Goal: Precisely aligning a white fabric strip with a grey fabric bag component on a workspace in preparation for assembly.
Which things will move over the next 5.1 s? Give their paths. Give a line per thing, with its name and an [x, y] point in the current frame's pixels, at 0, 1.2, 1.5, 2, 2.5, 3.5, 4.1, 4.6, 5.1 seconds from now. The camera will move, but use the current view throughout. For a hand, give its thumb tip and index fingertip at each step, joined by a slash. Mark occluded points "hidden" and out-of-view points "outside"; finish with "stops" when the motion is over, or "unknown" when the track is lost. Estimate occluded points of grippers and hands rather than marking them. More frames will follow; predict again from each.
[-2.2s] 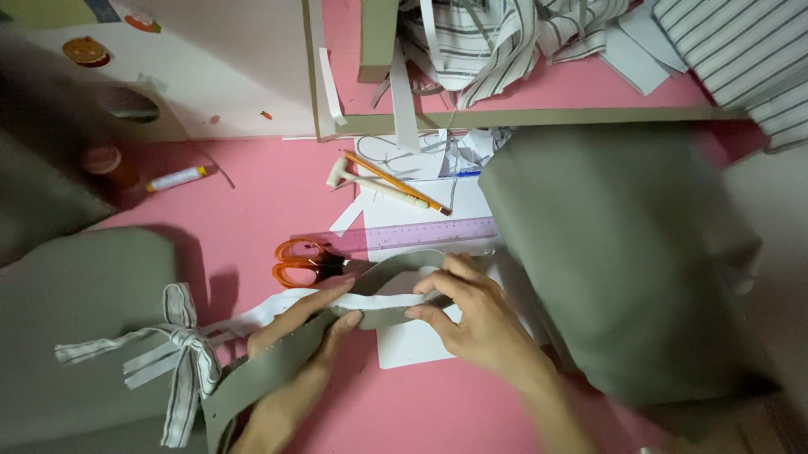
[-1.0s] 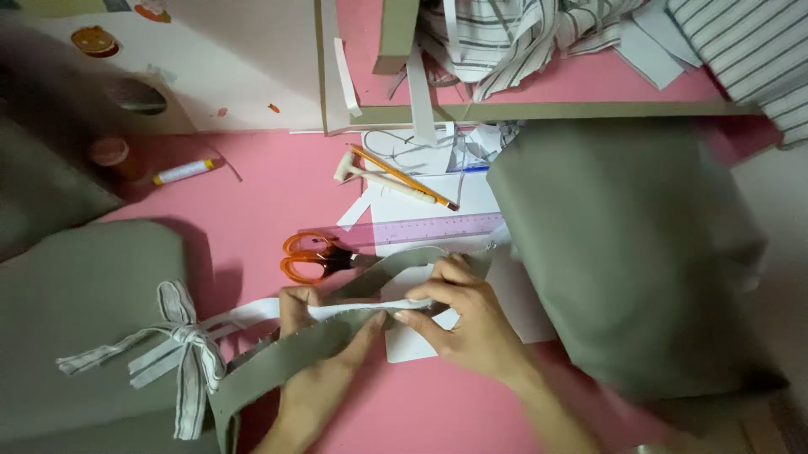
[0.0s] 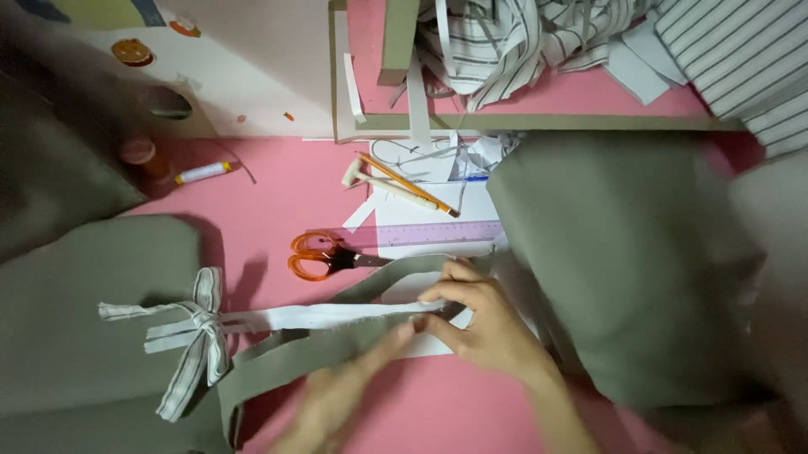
white zipper strip with striped bow: [326, 314] [328, 294] [328, 293] [324, 293] [325, 288] [326, 296] stops
grey fabric bag component with slit: [326, 347] [325, 324] [324, 322] [323, 320] [324, 315] [329, 319] [326, 322] stops
left hand: [416, 353]/[407, 320] [393, 310]/[378, 271] [386, 301]/[380, 288] [383, 302]/[378, 273] [383, 296]/[379, 288] [381, 302]/[374, 276] [381, 299]/[376, 300] [381, 303]/[375, 288] [386, 306]/[379, 334]
right hand: [415, 319]/[424, 309] [416, 306]/[425, 300] [414, 306]/[421, 298] [414, 304]/[416, 297] [440, 270]/[455, 219] [404, 323]/[400, 322] [400, 317]/[401, 307] [406, 318]/[420, 294] [470, 311]/[449, 300]

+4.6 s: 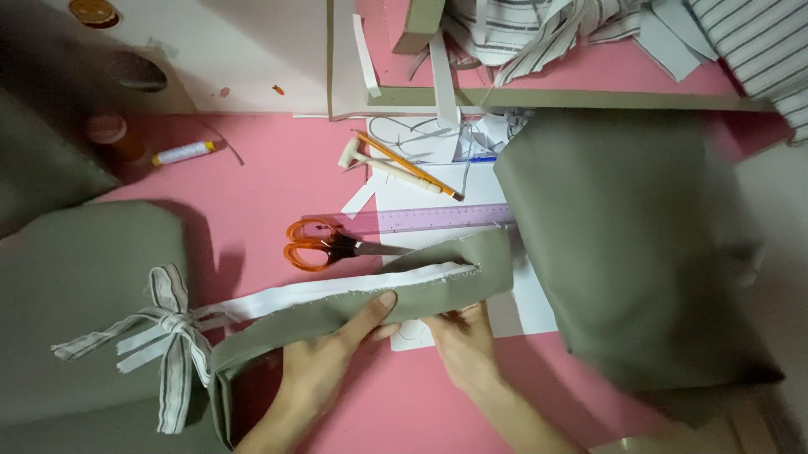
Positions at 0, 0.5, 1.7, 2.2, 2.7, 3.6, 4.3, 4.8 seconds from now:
left hand: [389, 294]/[380, 277] [394, 296]/[387, 326] [390, 300]/[378, 323] [390, 307]/[377, 339] [388, 307]/[386, 339] [404, 312]/[398, 343] [388, 295]/[381, 322] [405, 310]/[394, 318]
right hand: [409, 305]/[423, 280] [472, 296]/[449, 284] [415, 314]/[424, 302] [423, 307]/[430, 288] [424, 309]/[427, 301] [416, 306]/[419, 281] [438, 314]/[443, 290] [463, 307]/[457, 318]

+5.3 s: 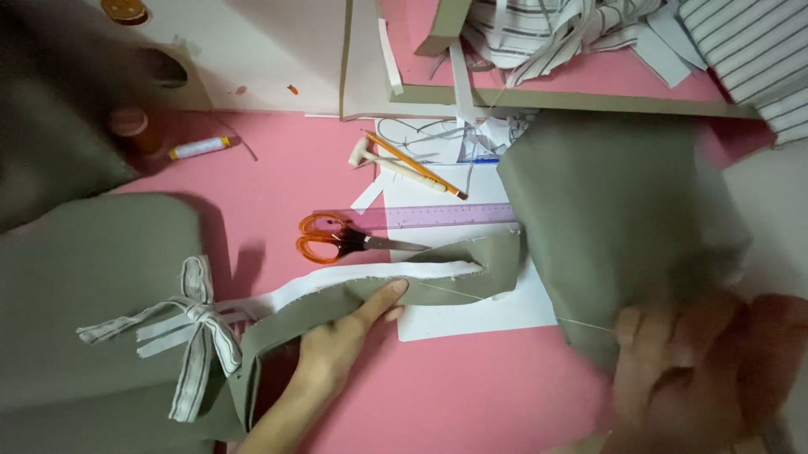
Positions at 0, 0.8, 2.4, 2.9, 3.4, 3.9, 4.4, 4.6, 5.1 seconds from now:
white zipper strip with striped bow: [341, 272] [341, 279] [344, 288] [338, 304] [345, 271] [348, 287] [343, 263] [339, 263] [342, 274]
grey fabric bag component with slit: [341, 300] [341, 307] [341, 322] [337, 341] [340, 307] [344, 321] [338, 293] [336, 292] [340, 304]
sewing needle with thread: [625, 329] [421, 292] [425, 295] [423, 297] [425, 284] [419, 289] hidden hidden hidden
left hand: [400, 280]/[392, 288] [399, 283]/[398, 316] [320, 305]/[394, 300] [404, 295]/[407, 287] [396, 284]/[367, 309] [386, 304]/[385, 305] [387, 274]/[384, 270] [382, 273]/[375, 278] [391, 283]/[385, 301]
right hand: [637, 327]/[668, 346] [434, 292]/[429, 290] [439, 291]/[432, 290] [433, 292]/[428, 292] [432, 295]/[436, 293] [428, 291]/[426, 292] [395, 325]/[383, 314] [398, 299]/[400, 274] [423, 303]/[425, 279]

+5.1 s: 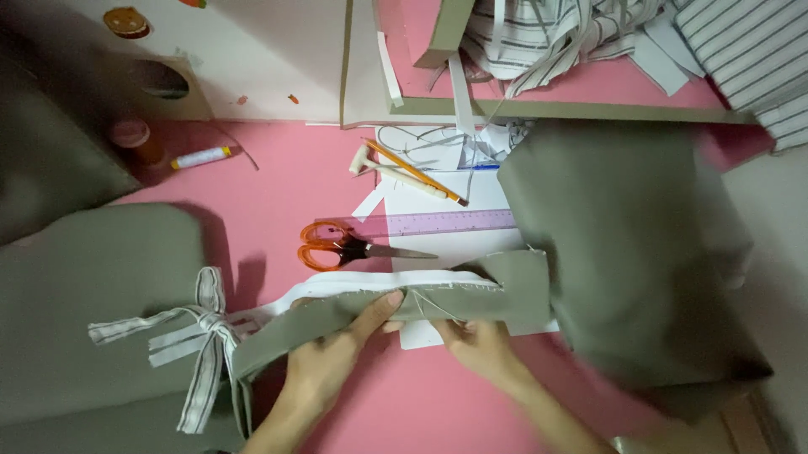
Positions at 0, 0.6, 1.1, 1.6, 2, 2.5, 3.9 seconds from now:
white zipper strip with striped bow: [346, 281] [325, 262] [332, 265] [335, 263] [334, 264] [342, 267] [346, 278]
grey fabric bag component with slit: [343, 311] [321, 292] [326, 295] [328, 291] [330, 294] [339, 295] [344, 306]
sewing needle with thread: hidden [517, 320] [610, 278] [475, 301] hidden hidden hidden
left hand: [395, 291]/[389, 308] [367, 270]/[365, 265] [373, 274]/[366, 274] [375, 272]/[361, 274] [369, 277]/[365, 270] [380, 272]/[379, 271] [389, 289]/[374, 283]
right hand: [426, 309]/[428, 284] [530, 310]/[523, 310] [623, 282]/[611, 279] [477, 306]/[473, 312] [396, 287]/[388, 283] [403, 288]/[405, 277] [411, 286]/[412, 274]

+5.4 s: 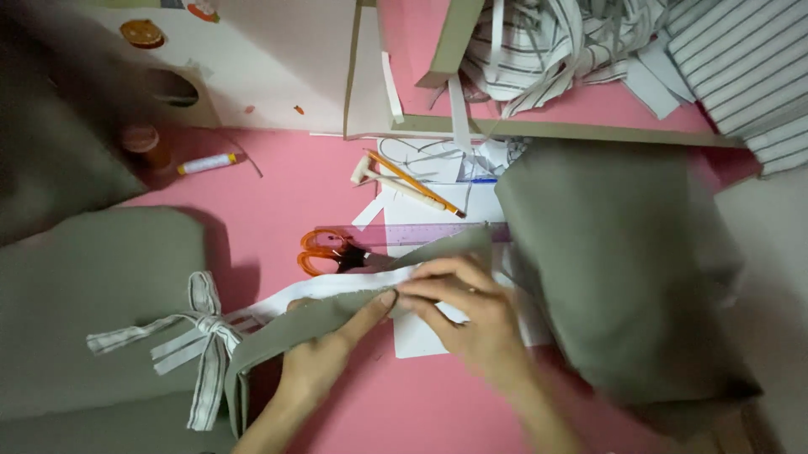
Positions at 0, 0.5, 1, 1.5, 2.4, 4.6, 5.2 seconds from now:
white zipper strip with striped bow: [341, 284] [336, 281] [336, 276] [336, 280] [348, 267] [321, 299] [320, 275]
grey fabric bag component with slit: [336, 313] [331, 310] [333, 305] [331, 312] [349, 306] [322, 357] [316, 313]
sewing needle with thread: [399, 289] [463, 269] [572, 323] hidden hidden hidden hidden
left hand: [391, 295]/[349, 332] [386, 295]/[380, 296] [382, 282]/[377, 304] [387, 287]/[387, 293] [332, 282]/[349, 275] outside [288, 372]/[291, 361]
right hand: [408, 300]/[402, 286] [496, 299]/[513, 307] [587, 319]/[601, 343] [404, 284]/[407, 264] [434, 264]/[440, 268] [434, 285]/[439, 283] [431, 281]/[437, 285]

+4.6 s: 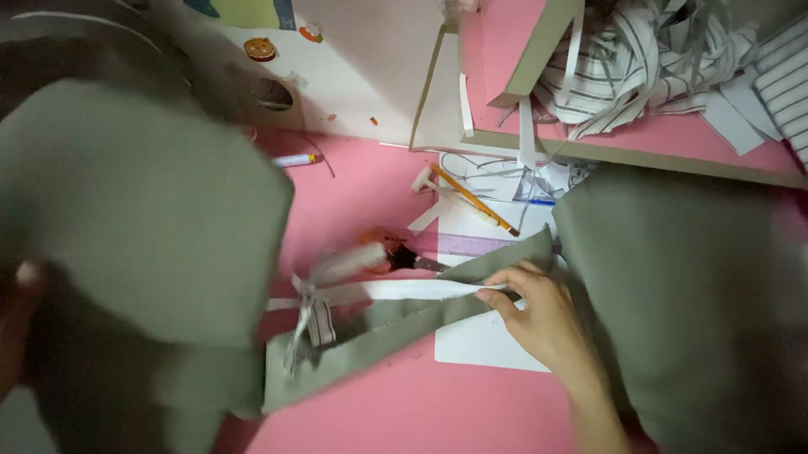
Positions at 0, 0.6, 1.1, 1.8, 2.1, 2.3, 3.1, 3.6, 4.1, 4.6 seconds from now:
white zipper strip with striped bow: [372, 290] [375, 268] [389, 264] [391, 272] stops
grey fabric bag component with slit: [366, 344] [367, 302] [380, 299] [378, 296] [382, 299] [382, 301] [377, 292] stops
left hand: [40, 258]/[62, 256] [340, 346]/[343, 337] [428, 288]/[422, 279] [423, 288]/[414, 272] [427, 291]/[415, 282] [436, 306]/[423, 264] [405, 289]/[393, 270] [407, 291]/[395, 272] [415, 291]/[398, 269] [409, 287]/[390, 264]
right hand: [480, 292]/[485, 291] [478, 288]/[483, 293] [485, 287]/[490, 289] [477, 293]/[484, 295] [473, 286]/[474, 278] [458, 288]/[461, 282] [481, 275]/[481, 278] [482, 277]/[488, 285] [480, 281]/[486, 288] [476, 283]/[485, 288]

